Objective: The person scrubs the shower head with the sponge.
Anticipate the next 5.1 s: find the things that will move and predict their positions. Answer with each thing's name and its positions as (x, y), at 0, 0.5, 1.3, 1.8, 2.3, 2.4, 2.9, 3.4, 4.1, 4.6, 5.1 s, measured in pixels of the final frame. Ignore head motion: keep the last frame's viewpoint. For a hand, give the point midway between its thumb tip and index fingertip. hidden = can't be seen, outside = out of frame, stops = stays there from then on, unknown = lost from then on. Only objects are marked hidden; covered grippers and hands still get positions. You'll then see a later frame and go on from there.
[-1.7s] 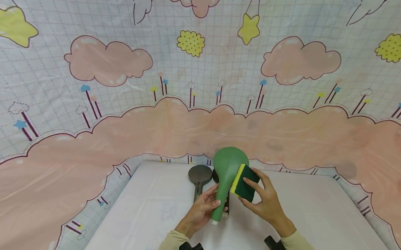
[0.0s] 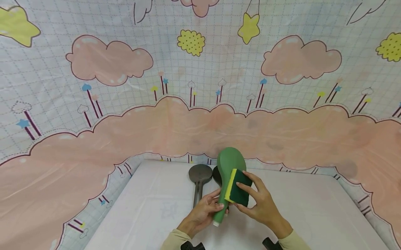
yellow and green sponge: (239, 187) (240, 186) (237, 192) (233, 196) (231, 202) (231, 201) (231, 200) (233, 197) (237, 190) (242, 186) (242, 185)
left hand: (223, 195) (220, 190) (219, 188) (218, 189) (217, 189) (217, 189) (216, 187) (217, 189) (218, 195) (217, 198) (218, 199)
right hand: (231, 193) (233, 193) (228, 199) (225, 204) (223, 209) (224, 208) (223, 208) (225, 205) (230, 197) (234, 193) (235, 193)

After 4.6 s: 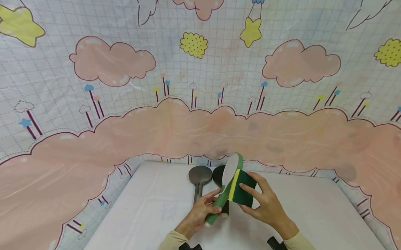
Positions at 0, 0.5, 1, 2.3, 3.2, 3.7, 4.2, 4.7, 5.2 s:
green shower head: (229, 184) (230, 185) (232, 186) (234, 184) (247, 183) (254, 184) (255, 185) stops
yellow and green sponge: (242, 187) (243, 187) (248, 184) (271, 187) (289, 195) (292, 199) (295, 201) stops
left hand: (217, 199) (218, 201) (221, 204) (226, 197) (243, 197) (252, 196) (254, 194) stops
right hand: (235, 195) (236, 194) (242, 190) (264, 193) (280, 201) (283, 204) (286, 205) stops

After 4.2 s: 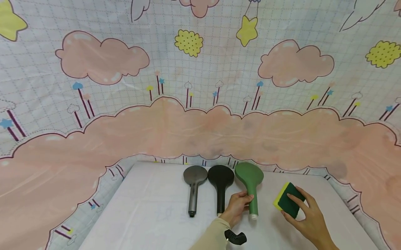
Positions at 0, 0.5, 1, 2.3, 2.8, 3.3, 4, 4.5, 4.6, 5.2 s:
green shower head: (251, 185) (252, 187) (252, 186) (259, 186) stops
yellow and green sponge: (289, 200) (290, 202) (289, 202) (283, 198) (279, 195) (273, 192) (264, 192) stops
left hand: (250, 194) (251, 194) (251, 196) (241, 197) (229, 197) (218, 196) (215, 195) (216, 196) (215, 197) (219, 200)
right hand: (281, 205) (282, 206) (281, 207) (275, 203) (271, 199) (265, 197) (257, 197) (255, 198) stops

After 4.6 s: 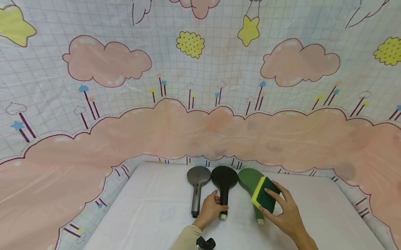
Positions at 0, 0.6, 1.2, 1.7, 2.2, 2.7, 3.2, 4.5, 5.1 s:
black shower head: (224, 186) (224, 188) (225, 187) (224, 181) (223, 178) (224, 177) (223, 173) stops
yellow and green sponge: (266, 195) (264, 193) (260, 190) (252, 188) (244, 185) (238, 184) (235, 183) (240, 181) (240, 180)
right hand: (258, 199) (256, 197) (252, 194) (244, 194) (235, 191) (229, 190) (226, 188) (232, 184) (232, 185)

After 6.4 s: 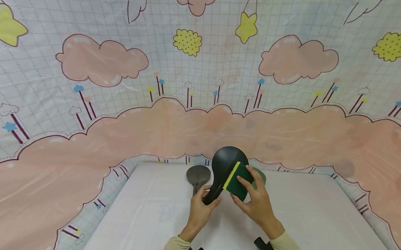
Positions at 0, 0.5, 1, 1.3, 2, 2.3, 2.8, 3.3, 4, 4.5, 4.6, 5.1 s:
black shower head: (223, 174) (221, 177) (223, 176) (223, 176) (224, 181) (225, 183) (225, 182) (226, 184) (229, 188) (228, 189) (227, 189) (230, 191)
yellow and green sponge: (238, 181) (245, 175) (240, 181) (236, 185) (248, 177) (250, 176) (240, 184) (244, 180) (250, 173) (237, 180) (237, 180) (242, 173)
left hand: (213, 192) (211, 195) (213, 194) (214, 194) (211, 198) (211, 200) (213, 198) (212, 200) (214, 203) stops
right hand: (231, 186) (238, 179) (232, 186) (229, 190) (240, 182) (241, 181) (233, 190) (237, 186) (241, 177) (229, 186) (228, 185) (232, 176)

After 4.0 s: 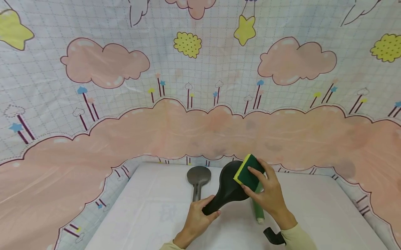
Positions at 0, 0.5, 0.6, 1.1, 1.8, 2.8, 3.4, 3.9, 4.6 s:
black shower head: (229, 187) (227, 189) (227, 189) (230, 191) (227, 187) (226, 176) stops
yellow and green sponge: (249, 173) (237, 180) (237, 180) (241, 172) (238, 178) (237, 182) (246, 181) (251, 178) (242, 182)
left hand: (214, 203) (216, 202) (216, 202) (215, 204) (216, 201) (216, 195) (216, 193) stops
right hand: (240, 177) (228, 185) (228, 185) (232, 176) (230, 183) (230, 186) (238, 186) (243, 182) (234, 186)

